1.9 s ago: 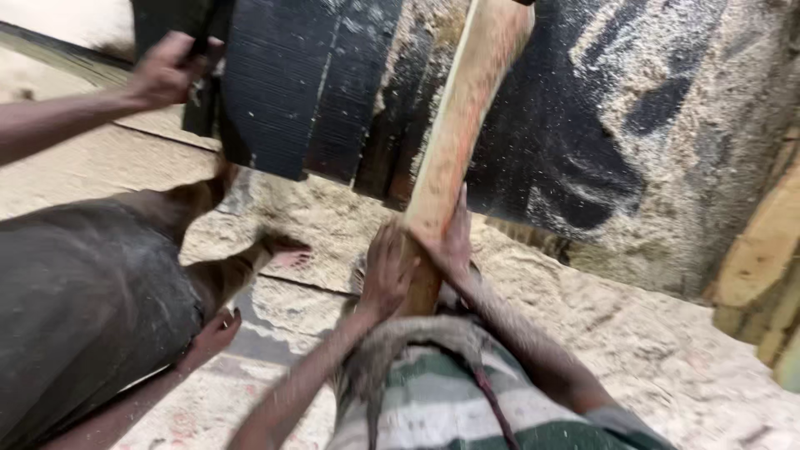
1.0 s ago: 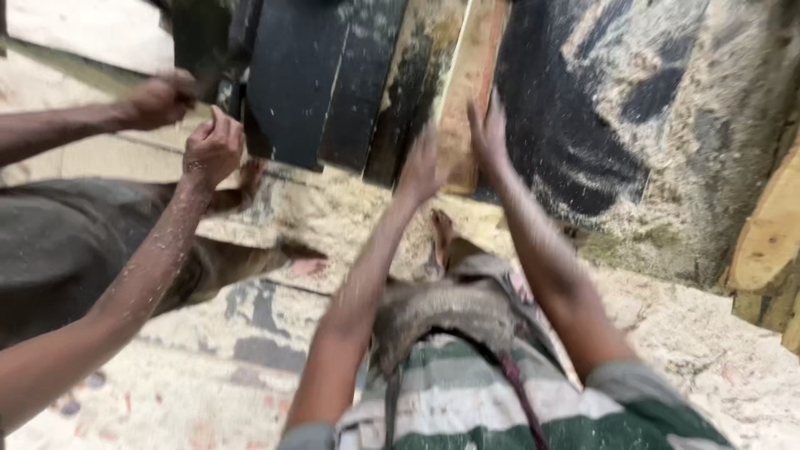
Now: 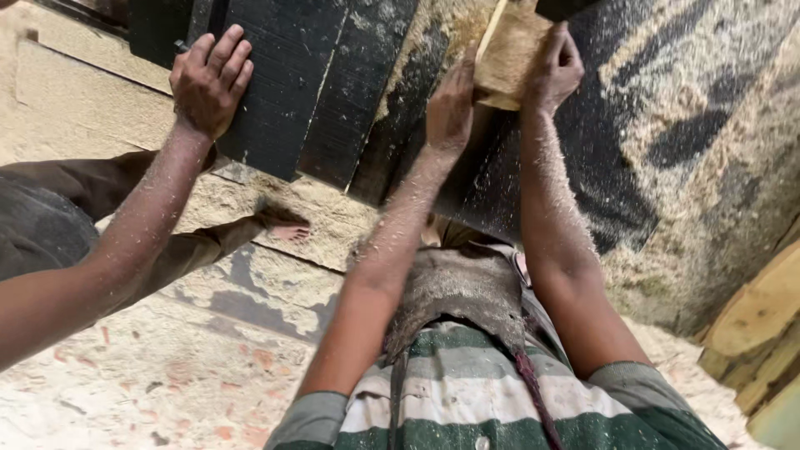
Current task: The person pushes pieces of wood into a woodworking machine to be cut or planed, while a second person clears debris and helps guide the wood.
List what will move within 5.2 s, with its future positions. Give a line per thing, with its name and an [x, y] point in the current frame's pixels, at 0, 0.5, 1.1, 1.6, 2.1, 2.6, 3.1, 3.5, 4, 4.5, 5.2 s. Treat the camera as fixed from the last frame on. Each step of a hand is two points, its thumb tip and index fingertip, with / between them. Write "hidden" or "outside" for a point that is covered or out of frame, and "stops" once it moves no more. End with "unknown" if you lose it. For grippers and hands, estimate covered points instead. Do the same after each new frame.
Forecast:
reddish-edged wood slab: [510, 55] [551, 33] [542, 84] [534, 125] [436, 206] [433, 172] [449, 114] [459, 90] [462, 65] [476, 28] hidden
left hand: [470, 82]/[467, 50] [411, 243]/[405, 224] [362, 306]/[352, 292] [378, 297]/[370, 278] [380, 328]/[371, 305] [370, 301]/[366, 277] [403, 217]/[389, 179] [440, 106]/[436, 75] [419, 110]/[420, 98] [432, 36]/[434, 38] [383, 182]/[382, 170]
right hand: [558, 26]/[548, 45] [567, 54]/[607, 45] [413, 272]/[409, 247] [521, 118]/[582, 89] [371, 279]/[429, 245] [370, 248]/[427, 221] [400, 164]/[467, 140] [439, 63]/[498, 42] [478, 116]/[470, 100] [508, 53]/[495, 37] outside

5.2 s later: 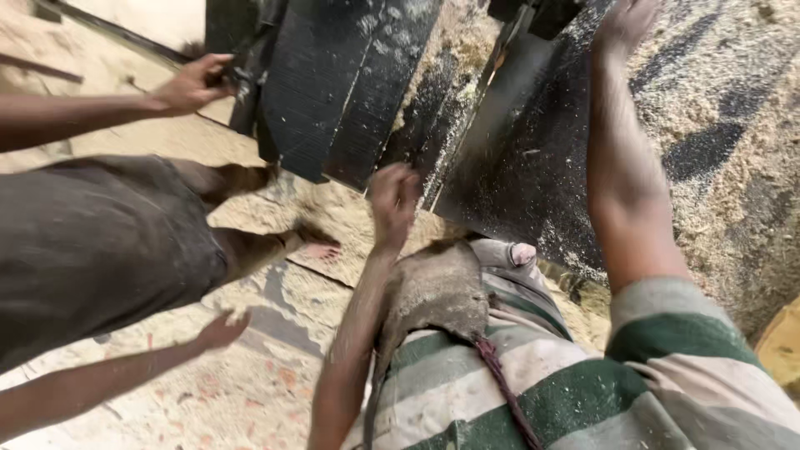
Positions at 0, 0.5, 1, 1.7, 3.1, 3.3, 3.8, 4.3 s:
reddish-edged wood slab: hidden hidden [454, 188] [417, 168] [425, 94] [428, 77] [462, 41] outside
left hand: [411, 185]/[410, 176] [365, 270]/[366, 268] [400, 285]/[399, 265] [365, 306]/[362, 289] [390, 132]/[397, 120] [394, 122]/[398, 111] [436, 48]/[438, 38] [391, 141]/[398, 140]
right hand: [606, 7]/outside [574, 168]/[609, 159] [437, 206]/[482, 172] [361, 256]/[406, 221] [434, 142]/[439, 122] [442, 138]/[443, 117] [470, 62]/[483, 45] outside

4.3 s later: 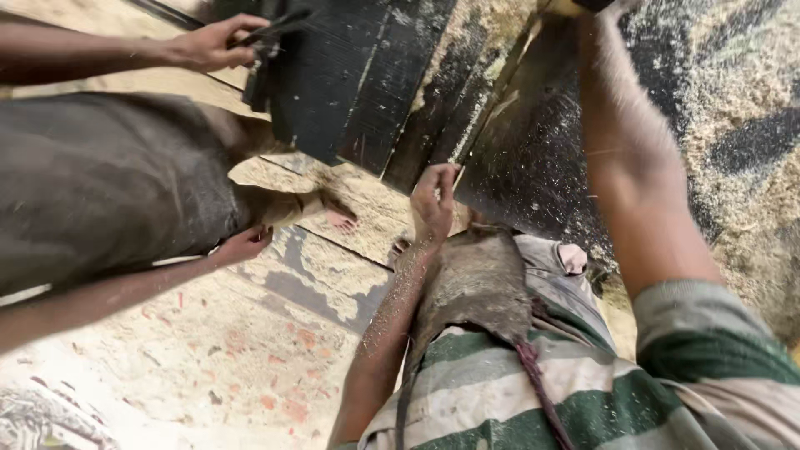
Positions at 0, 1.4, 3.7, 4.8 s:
reddish-edged wood slab: [565, 6] [485, 247] hidden [455, 246]
left hand: [443, 172]/[450, 168] [441, 382]/[432, 347] [387, 305]/[385, 295] [403, 353]/[396, 330]
right hand: outside [430, 337]/[462, 303] unknown

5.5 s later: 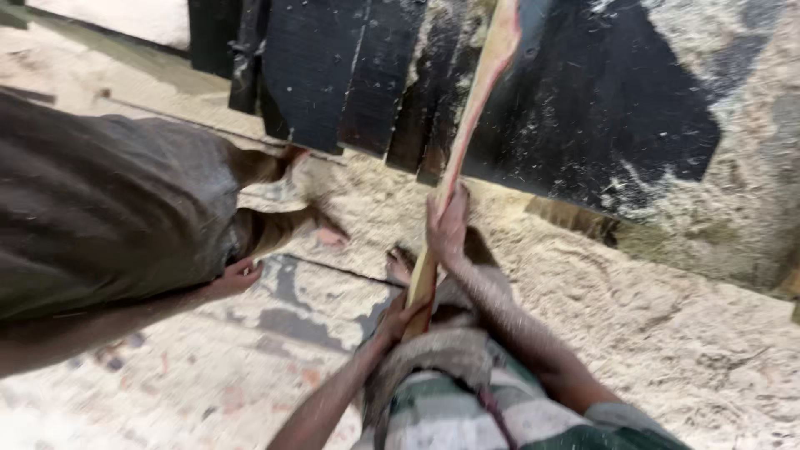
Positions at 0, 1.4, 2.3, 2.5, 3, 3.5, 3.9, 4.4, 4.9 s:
reddish-edged wood slab: [460, 150] [478, 83] outside outside outside outside outside hidden hidden
curved orange wood slab with bark: outside outside outside outside outside outside [776, 193] [766, 191] [597, 184]
left hand: [428, 293]/[423, 283] [443, 180]/[446, 151] [473, 15]/[462, 18] [468, 91]/[465, 79] [407, 289]/[398, 284] [435, 279]/[427, 274] [451, 277]/[446, 270] [449, 288]/[440, 278] [551, 255]/[530, 231]
right hand: [428, 195]/[455, 175] [462, 135]/[485, 114] [534, 114]/[545, 84] [534, 124]/[555, 88] [685, 251]/[732, 256] outside [718, 246]/[798, 246] [705, 238]/[789, 213] [542, 265]/[592, 250]

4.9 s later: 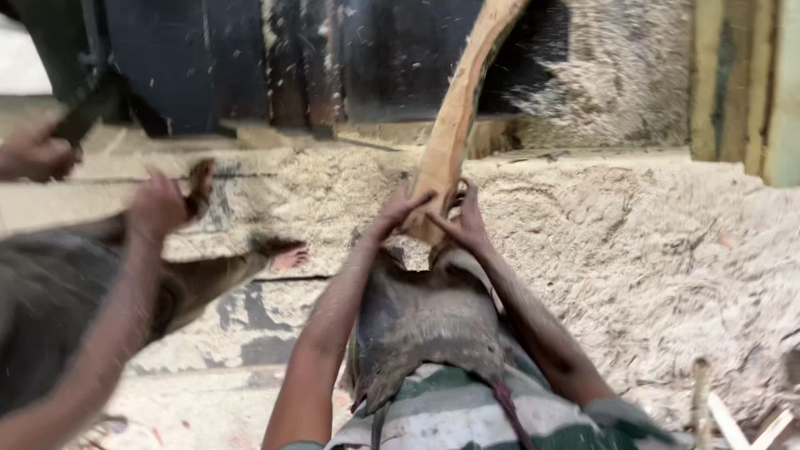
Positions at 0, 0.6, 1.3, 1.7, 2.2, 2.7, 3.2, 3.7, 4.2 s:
curved orange wood slab with bark: [456, 112] [338, 128] [322, 19] outside outside outside outside outside outside
left hand: [433, 191]/[417, 176] [336, 252]/[336, 237] [339, 144]/[302, 119] [332, 32]/[301, 2] [366, 54]/[315, 11] [335, 13]/outside outside [289, 237]/[283, 235] [269, 280]/[263, 274]
right hand: [438, 207]/[482, 181] [358, 196]/[375, 172] [354, 98]/[360, 79] outside outside outside outside outside [477, 13]/[535, 1]

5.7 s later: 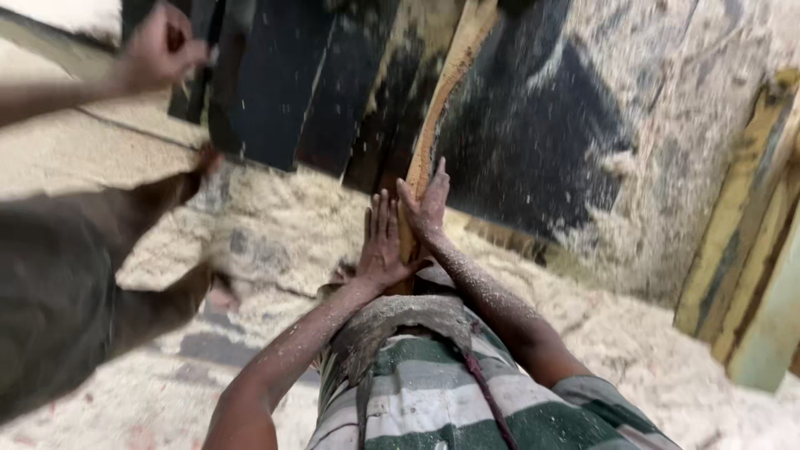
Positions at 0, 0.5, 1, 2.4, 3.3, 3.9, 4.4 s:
curved orange wood slab with bark: [432, 125] [443, 103] [444, 105] [513, 47] [438, 260] [492, 188] [529, 143]
pale flat plank: [769, 312] [769, 312] [769, 312] [769, 312] [769, 312] [769, 312] [560, 238]
left hand: [431, 258]/[398, 202] [464, 151]/[425, 89] [412, 171]/[422, 144] [335, 308]/[325, 299] [409, 365]/[376, 311] [477, 217]/[474, 216] [466, 248]/[446, 240]
right hand: [400, 183]/[443, 158] [433, 71]/[471, 59] [461, 139]/[458, 123] [511, 182]/[525, 165] [423, 296]/[424, 268] [526, 253]/[532, 239] [512, 247]/[567, 242]

